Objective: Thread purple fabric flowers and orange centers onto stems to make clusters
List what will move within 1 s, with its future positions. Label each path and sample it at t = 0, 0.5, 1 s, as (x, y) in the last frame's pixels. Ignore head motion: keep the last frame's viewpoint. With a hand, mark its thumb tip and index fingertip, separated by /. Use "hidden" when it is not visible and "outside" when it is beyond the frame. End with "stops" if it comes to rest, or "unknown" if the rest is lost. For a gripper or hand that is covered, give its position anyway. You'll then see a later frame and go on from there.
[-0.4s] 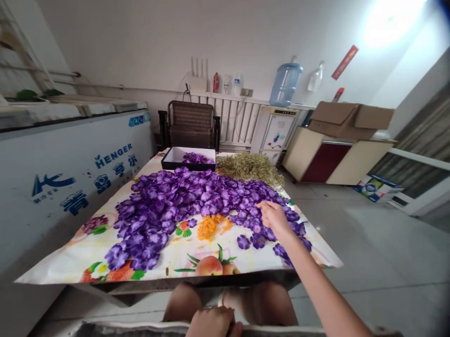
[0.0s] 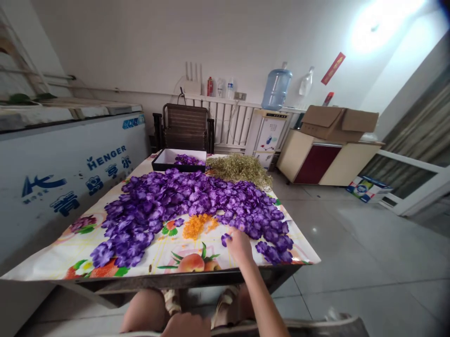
purple fabric flower: (226, 240) (223, 231) (211, 227)
right hand: (225, 234)/(227, 230) (223, 235)/(220, 234) (212, 225)/(212, 232)

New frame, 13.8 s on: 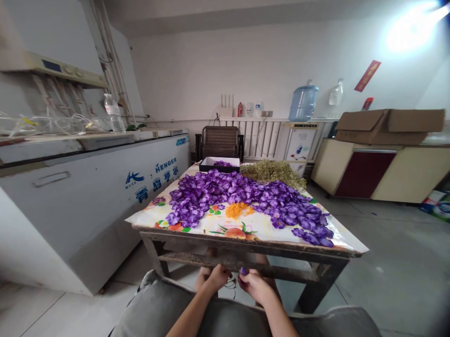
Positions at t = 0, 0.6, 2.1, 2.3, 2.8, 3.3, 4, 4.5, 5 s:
purple fabric flower: (244, 271) (279, 265) (286, 278) (283, 278) (279, 276) (273, 256) (269, 258) (270, 266) (261, 248)
green branched stem: hidden (247, 292) (267, 286) (263, 287) (262, 289) (265, 269) (263, 266) (264, 270) (265, 274)
right hand: (236, 262)/(234, 261) (273, 259)/(278, 267) (283, 272)/(290, 278) (282, 272)/(288, 278) (277, 270)/(285, 274) (272, 255)/(270, 249) (264, 252)/(269, 262) (263, 262)/(272, 268) (259, 254)/(260, 244)

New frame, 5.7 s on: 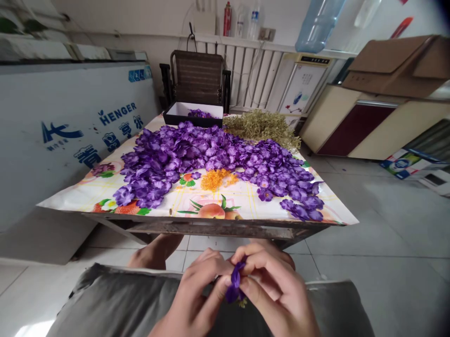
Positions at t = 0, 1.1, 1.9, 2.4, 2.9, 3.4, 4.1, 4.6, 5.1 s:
purple fabric flower: (236, 281) (238, 262) (240, 256) (237, 306) (228, 306) (231, 310) (236, 318) stops
green branched stem: (242, 301) (232, 288) (228, 263) (228, 287) (228, 265) (231, 260) (230, 299) (231, 294) (232, 289)
purple fabric flower: (265, 194) (265, 194) (265, 194) (265, 194) (265, 194) (259, 191) (246, 246) (253, 293) (237, 256)
left hand: (233, 279)/(237, 292) (225, 272)/(239, 276) (226, 251)/(226, 248) (225, 256)/(226, 265) (229, 261)/(229, 272) (233, 260)/(230, 272) (249, 248)/(243, 260) (259, 290)/(251, 293) (244, 263)/(237, 270)
right hand: (240, 277)/(241, 285) (240, 258)/(243, 270) (221, 269)/(228, 241) (235, 262)/(234, 264) (248, 230)/(248, 223) (260, 189)/(262, 186) (244, 249)/(245, 251) (251, 281)/(254, 280) (249, 305)/(230, 248)

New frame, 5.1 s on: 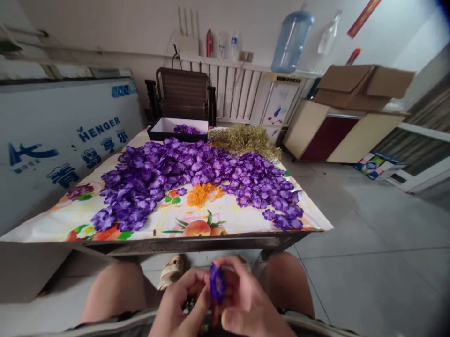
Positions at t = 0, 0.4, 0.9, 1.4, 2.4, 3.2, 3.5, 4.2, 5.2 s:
purple fabric flower: outside outside (234, 325) (221, 318) (231, 324) (240, 327) (253, 322) (247, 318) (218, 329)
green branched stem: (215, 317) (216, 312) (226, 307) (214, 302) (225, 309) (235, 300) (233, 302) (232, 310) (207, 311)
purple fabric flower: (217, 283) (228, 273) (230, 271) (211, 271) (222, 276) (239, 264) (243, 260) (238, 279) (222, 311)
left hand: (225, 289)/(219, 296) (231, 284)/(233, 298) (224, 291)/(232, 299) (214, 289)/(216, 305) (227, 293)/(227, 309) (230, 284)/(239, 283) (229, 288)/(237, 277) (233, 293)/(227, 305) (200, 294)/(208, 288)
right hand: (223, 335)/(212, 274) (229, 286)/(228, 285) (235, 289)/(244, 294) (216, 285)/(226, 294) (227, 291)/(236, 299) (242, 260)/(240, 270) (244, 255)/(244, 269) (247, 255)/(247, 261) (214, 283)/(218, 301)

